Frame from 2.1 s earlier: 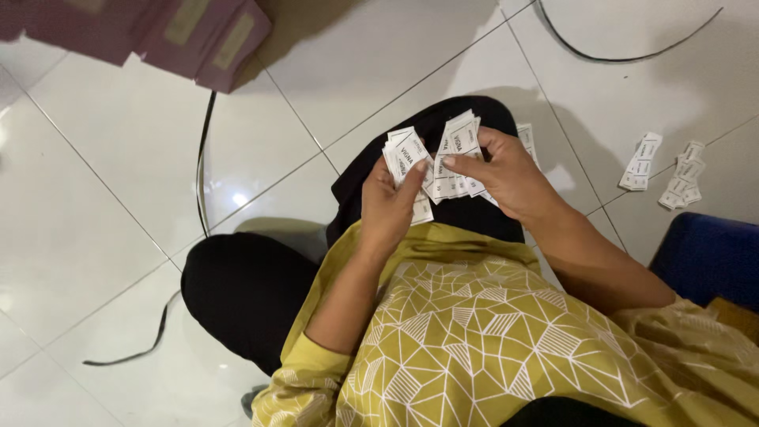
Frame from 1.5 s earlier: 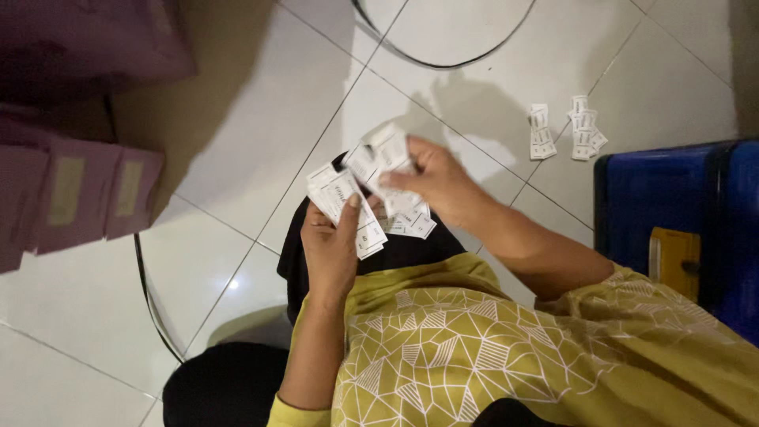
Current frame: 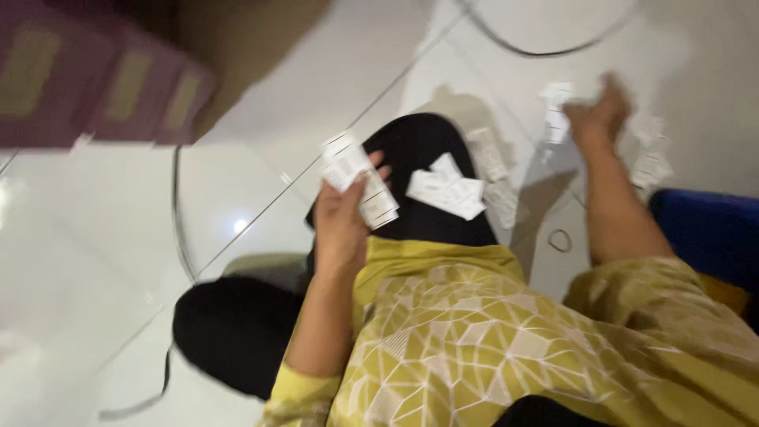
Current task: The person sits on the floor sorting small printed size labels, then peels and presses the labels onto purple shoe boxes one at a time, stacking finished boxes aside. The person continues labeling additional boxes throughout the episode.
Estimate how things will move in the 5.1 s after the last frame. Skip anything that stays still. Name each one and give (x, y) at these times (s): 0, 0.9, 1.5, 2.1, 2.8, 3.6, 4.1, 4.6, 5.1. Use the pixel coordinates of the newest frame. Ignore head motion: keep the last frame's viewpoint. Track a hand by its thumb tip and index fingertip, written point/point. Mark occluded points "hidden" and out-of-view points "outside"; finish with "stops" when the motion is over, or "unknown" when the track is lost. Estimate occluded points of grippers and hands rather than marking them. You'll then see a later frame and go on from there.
small bunch of white size labels: hidden (421, 132) (411, 139) (417, 137) (474, 46) (475, 80) stops
left hand: (361, 177)/(356, 153) (382, 168)/(373, 151) (377, 161)/(365, 150) (373, 164)/(363, 150) (358, 168)/(354, 147) (386, 170)/(376, 155) (371, 164)/(365, 152) (370, 166)/(368, 153) (372, 171)/(367, 156)
right hand: (560, 94)/(608, 55) (411, 150)/(400, 134) (408, 150)/(396, 135) (409, 144)/(397, 134) (465, 48)/(460, 33) (396, 153)/(397, 143) (392, 156)/(386, 146) (389, 165)/(381, 146) (391, 168)/(383, 149)

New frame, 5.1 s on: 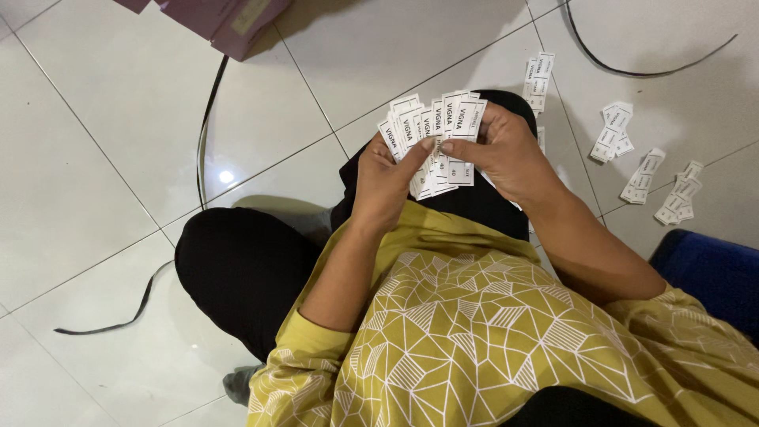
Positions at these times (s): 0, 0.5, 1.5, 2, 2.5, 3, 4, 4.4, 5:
main stack of white size labels: (409, 142) (411, 144) (409, 148) (407, 152) (390, 148) (418, 144) (430, 144) (419, 133) (414, 136)
narrow bunch of white size labels: (460, 136) (459, 139) (465, 138) (570, 87) (639, 83) (704, 101) stops
left hand: (427, 143)/(422, 127) (424, 144)/(423, 128) (420, 153)/(414, 131) (422, 148)/(410, 123) (395, 146)/(387, 120) (428, 142)/(415, 126) (447, 141)/(442, 127) (430, 141)/(426, 116) (436, 146)/(425, 132)
right hand: (446, 145)/(442, 124) (443, 150)/(439, 127) (456, 147)/(450, 126) (557, 85)/(557, 70) (633, 83)/(636, 66) (731, 78)/outside (467, 132)/(465, 114) (465, 132)/(462, 120) (470, 126)/(463, 113)

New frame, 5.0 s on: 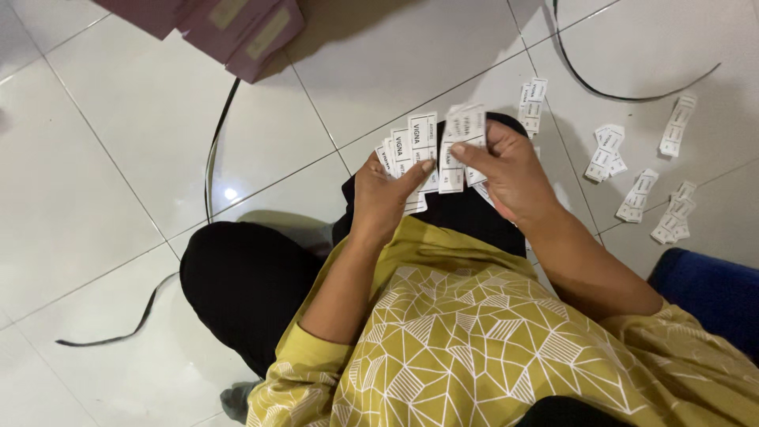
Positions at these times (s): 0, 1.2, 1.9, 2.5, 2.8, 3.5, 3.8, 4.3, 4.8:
main stack of white size labels: (408, 158) (415, 168) (395, 171) (401, 168) (396, 167) (410, 169) (408, 173) (422, 166) (534, 168)
loose bunch of white size labels: (464, 146) (545, 127) (529, 131) (525, 123) stops
left hand: (429, 166)/(419, 154) (406, 173)/(401, 151) (379, 168)/(371, 153) (377, 170)/(372, 156) (373, 169)/(367, 157) (406, 178)/(409, 162) (402, 179)/(402, 166) (417, 170)/(418, 157) (456, 153)/(469, 152)
right hand: (458, 149)/(453, 137) (537, 139)/(563, 108) (544, 139)/(552, 125) (520, 137)/(542, 121) (523, 136)/(546, 124) (418, 175)/(424, 140) (435, 166)/(429, 152) (430, 188)/(425, 148) (471, 204)/(494, 161)

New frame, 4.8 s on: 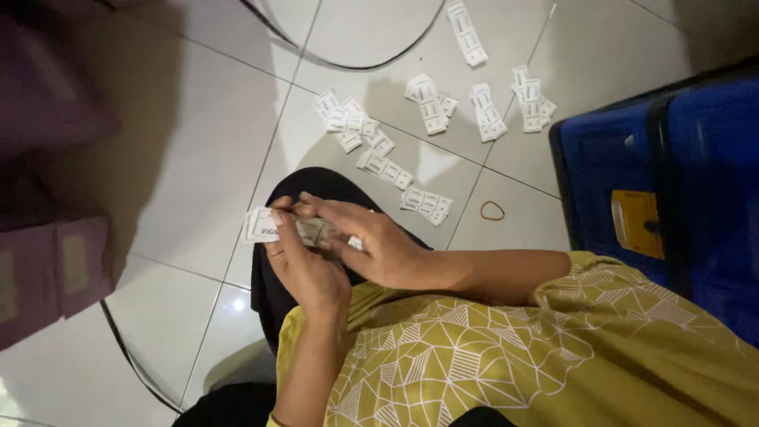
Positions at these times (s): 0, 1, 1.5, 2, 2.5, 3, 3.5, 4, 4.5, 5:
main stack of white size labels: (291, 228) (447, 88) (508, 34) stops
spread of several white size labels: (348, 226) (348, 226) (350, 219) (350, 255) (352, 237) (345, 229) (335, 236) (332, 235) (303, 193) (298, 104)
left hand: (279, 215)/(292, 201) (250, 301)/(243, 287) (317, 246)/(299, 234) (342, 253)/(336, 240) (329, 238)/(346, 223) (329, 231)/(317, 218) (330, 232)/(310, 219) (332, 231)/(313, 221) (304, 202)/(301, 193) outside

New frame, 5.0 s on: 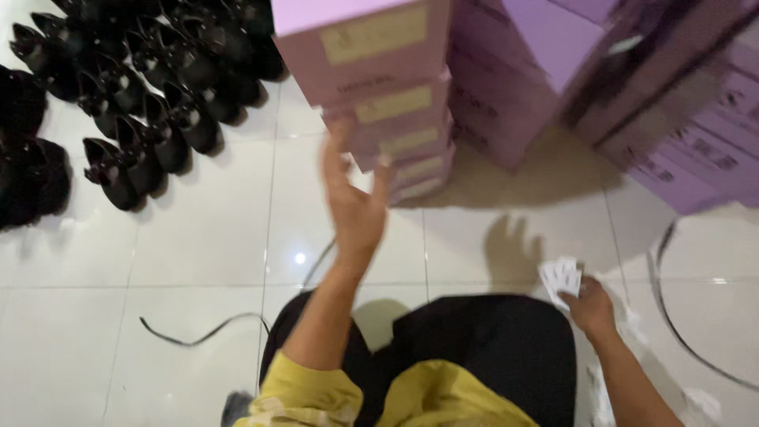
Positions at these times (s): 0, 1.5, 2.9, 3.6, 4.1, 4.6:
spread of several white size labels: (561, 280) (563, 293) (534, 293) stops
purple shoe box: (362, 42) (398, 360) (373, 355) stops
single white VIGNA label: hidden hidden (389, 304) (427, 316) (428, 323) (422, 309)
left hand: (390, 166)/(348, 130) (354, 386)/(330, 338) (378, 309)/(366, 290) (374, 321)/(376, 291) (380, 321)/(383, 290) (364, 303)/(362, 276)
right hand: (555, 287)/(571, 276) (569, 287)/(580, 285) (387, 413)/(394, 390) (433, 311)/(437, 298) (435, 318)/(437, 304) (451, 320)/(456, 305)

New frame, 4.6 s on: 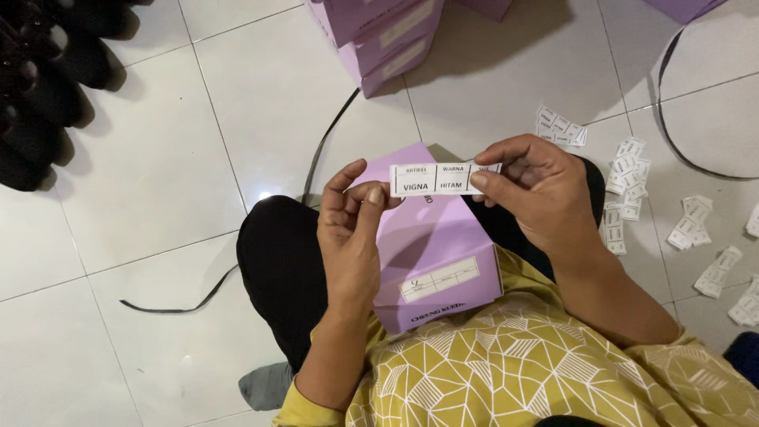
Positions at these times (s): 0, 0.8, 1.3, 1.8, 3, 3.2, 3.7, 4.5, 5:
single white VIGNA label: (445, 179) (442, 197) (418, 181) (442, 166) (450, 160) (446, 159) (456, 162) (468, 198) (462, 196)
left hand: (378, 191)/(364, 162) (418, 204)/(432, 182) (434, 203)/(425, 188) (460, 215)/(431, 186) (450, 204)/(424, 176) (452, 205)/(428, 179) (455, 210)/(413, 170) (452, 212)/(448, 175) (448, 210)/(440, 173)
right hand: (481, 180)/(483, 161) (469, 187)/(466, 173) (477, 193)/(468, 189) (474, 199)/(466, 191) (463, 202)/(466, 192) (463, 199)/(467, 189) (467, 201)/(468, 192) (495, 189)/(489, 182) (478, 195)/(483, 175)

